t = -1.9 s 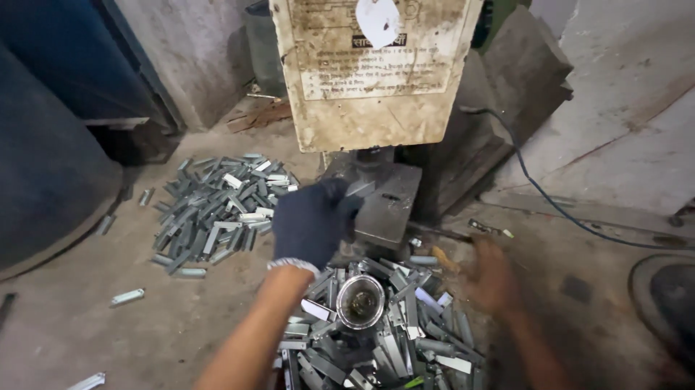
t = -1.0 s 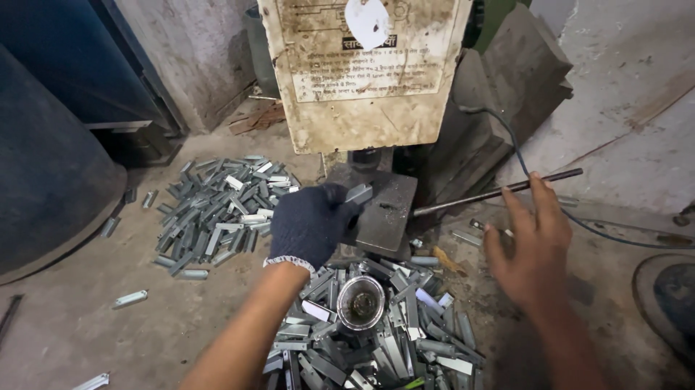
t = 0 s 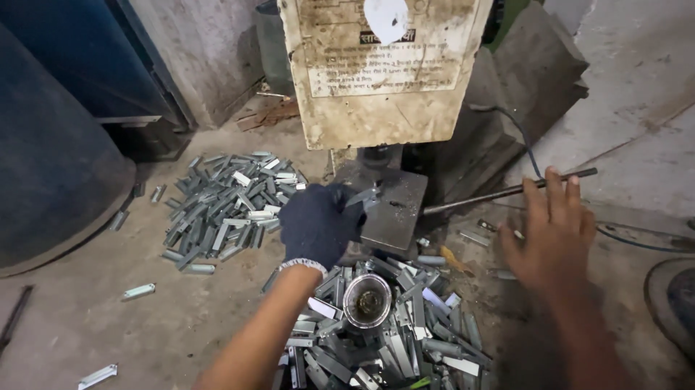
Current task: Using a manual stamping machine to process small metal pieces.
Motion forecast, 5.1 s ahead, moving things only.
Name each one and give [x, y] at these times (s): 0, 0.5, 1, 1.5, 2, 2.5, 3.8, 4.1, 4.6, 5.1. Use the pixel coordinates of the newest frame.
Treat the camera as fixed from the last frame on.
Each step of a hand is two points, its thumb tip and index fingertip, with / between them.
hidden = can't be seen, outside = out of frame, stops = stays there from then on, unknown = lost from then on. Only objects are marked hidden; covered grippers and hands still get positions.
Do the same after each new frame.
small grey metal channel piece: [362, 200] [356, 186] [359, 184] [357, 194] [365, 195] [355, 188] [357, 182] [355, 184] [357, 187] [361, 191]
machine lever rod: [510, 191] [487, 221] [462, 233] [483, 222] [495, 217] [493, 221] [455, 236] [452, 238] [503, 201] [509, 193]
left hand: [363, 206]/[354, 202] [351, 188]/[348, 175] [352, 184]/[350, 175] [366, 192]/[363, 181] [366, 201]/[359, 195] [363, 189]/[345, 184] [358, 180]/[351, 170] [360, 187]/[340, 183] [362, 187]/[348, 182] [362, 193]/[351, 187]
right hand: [504, 222]/[529, 181] [492, 255]/[511, 217] [480, 272]/[495, 233] [492, 254]/[513, 221] [503, 243]/[519, 209] [501, 246]/[518, 209] [475, 280]/[487, 239] [467, 281]/[478, 241] [500, 235]/[527, 194] [502, 234]/[531, 187]

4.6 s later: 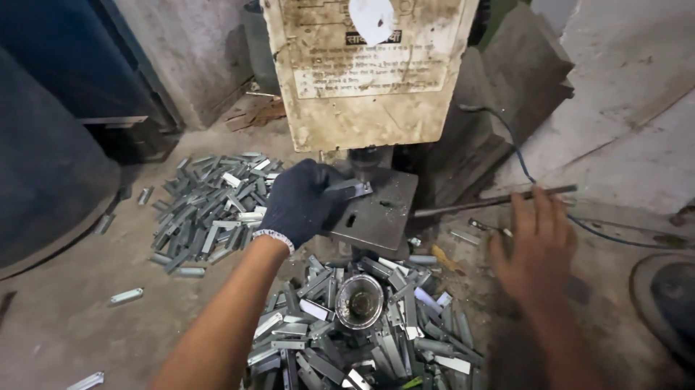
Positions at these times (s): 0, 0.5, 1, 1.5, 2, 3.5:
small grey metal channel piece: [349, 191] [353, 195] [353, 202] [335, 230] [340, 252] hidden
left hand: [354, 191]/[340, 186] [354, 197]/[343, 191] [357, 208]/[336, 203] [334, 237]/[346, 249] [307, 239]/[325, 291] [313, 360]/[311, 342]
right hand: [493, 235]/[519, 194] [495, 235]/[523, 187] [496, 235]/[523, 190] [509, 229]/[540, 197] [505, 235]/[533, 200] [394, 387]/[390, 371]

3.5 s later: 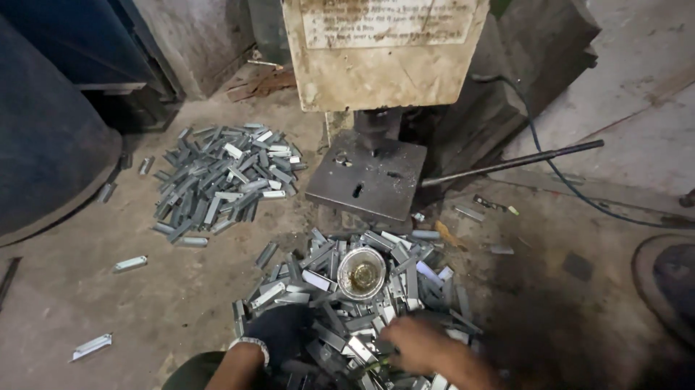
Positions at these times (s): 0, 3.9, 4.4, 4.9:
thin green oil brush: [375, 372] [411, 190] stops
right hand: [392, 356]/[389, 341] [417, 215]/[411, 200] stops

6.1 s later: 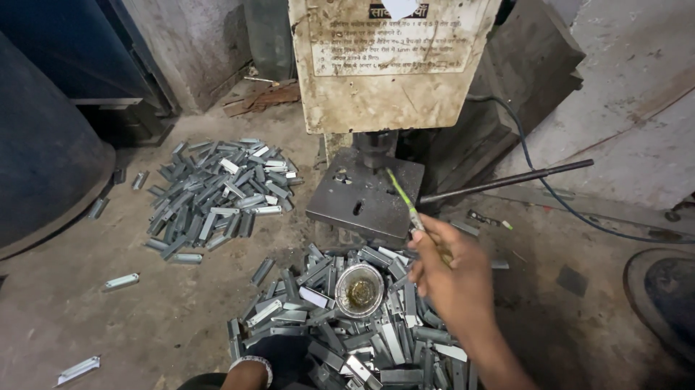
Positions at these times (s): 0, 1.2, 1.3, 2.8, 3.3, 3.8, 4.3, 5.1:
small grey metal channel piece: hidden hidden hidden hidden hidden [304, 294] [348, 192] [364, 174]
machine lever rod: [506, 181] [506, 181] [506, 181] [506, 181] [506, 181] [506, 181] [514, 182] [488, 211]
thin green oil brush: [412, 209] [374, 300] [374, 295] [408, 266] stops
left hand: [280, 365]/[281, 349] [283, 338]/[285, 323] [284, 333]/[286, 318] [314, 378]/[319, 359] [338, 333]/[348, 317] [309, 308]/[300, 293] [342, 194]/[333, 185] [359, 175]/[347, 162]
right hand: [417, 237]/[414, 219] [379, 303]/[381, 295] [376, 297]/[378, 291] [435, 267]/[435, 265] [420, 348]/[418, 333] [440, 292]/[438, 280] [511, 203]/[520, 172] [524, 251]/[528, 202]

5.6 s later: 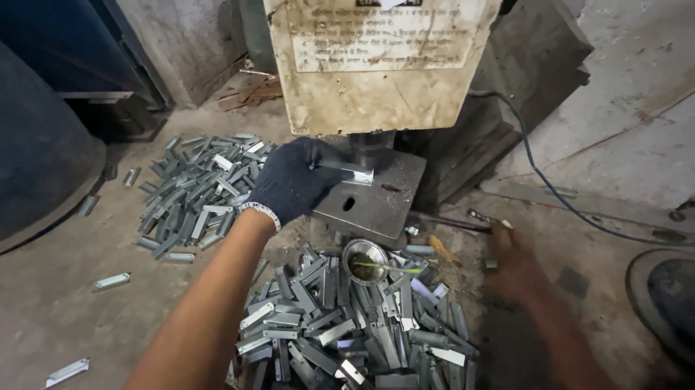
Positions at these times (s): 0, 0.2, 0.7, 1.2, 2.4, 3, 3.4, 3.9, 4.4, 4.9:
small grey metal channel piece: [347, 172] [350, 173] [358, 185] [359, 185] [353, 183] [353, 181] [358, 181] [356, 187] stops
machine lever rod: [460, 225] [453, 228] [498, 195] [497, 200] [483, 212] [467, 222] [456, 225] [506, 180] stops
left hand: [344, 174]/[336, 163] [342, 173]/[336, 163] [375, 189]/[353, 196] [354, 195]/[346, 186] [355, 191]/[345, 186] [357, 190]/[349, 177] [365, 182]/[359, 175] [362, 199]/[345, 172] [350, 204]/[330, 175] [367, 196]/[340, 178]
right hand: [490, 275]/[497, 225] [484, 272]/[489, 230] [520, 225]/[535, 184] [516, 230]/[536, 188] [514, 247]/[522, 206] [505, 267]/[506, 221] [489, 272]/[491, 227] [503, 226]/[532, 177] [496, 231]/[526, 183] [499, 226]/[526, 178]

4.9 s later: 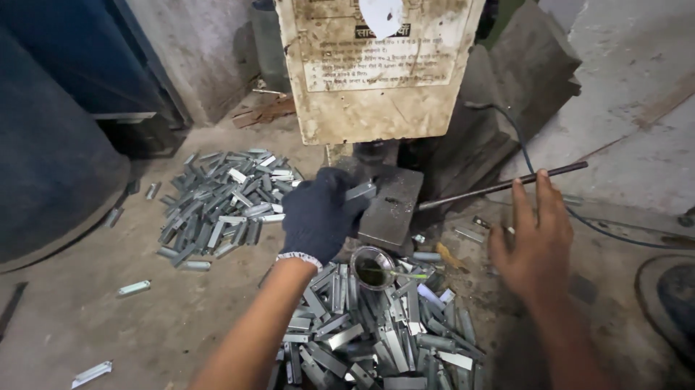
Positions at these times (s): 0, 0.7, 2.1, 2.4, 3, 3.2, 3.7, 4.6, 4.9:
machine lever rod: [503, 185] [497, 204] [456, 225] [454, 229] [503, 183] [504, 184] [502, 184] [494, 196] [483, 212]
left hand: [369, 201]/[344, 184] [362, 195]/[348, 192] [364, 185]/[347, 182] [359, 188]/[348, 180] [366, 194]/[347, 189] [365, 199]/[344, 195] [367, 188]/[347, 178] [352, 198]/[342, 191] [349, 193]/[341, 187]
right hand: [495, 227]/[519, 181] [499, 242]/[514, 197] [481, 282]/[490, 229] [477, 282]/[484, 233] [495, 225]/[520, 176] [495, 226]/[521, 176] [491, 226]/[518, 177] [483, 237]/[498, 182] [479, 257]/[489, 203]

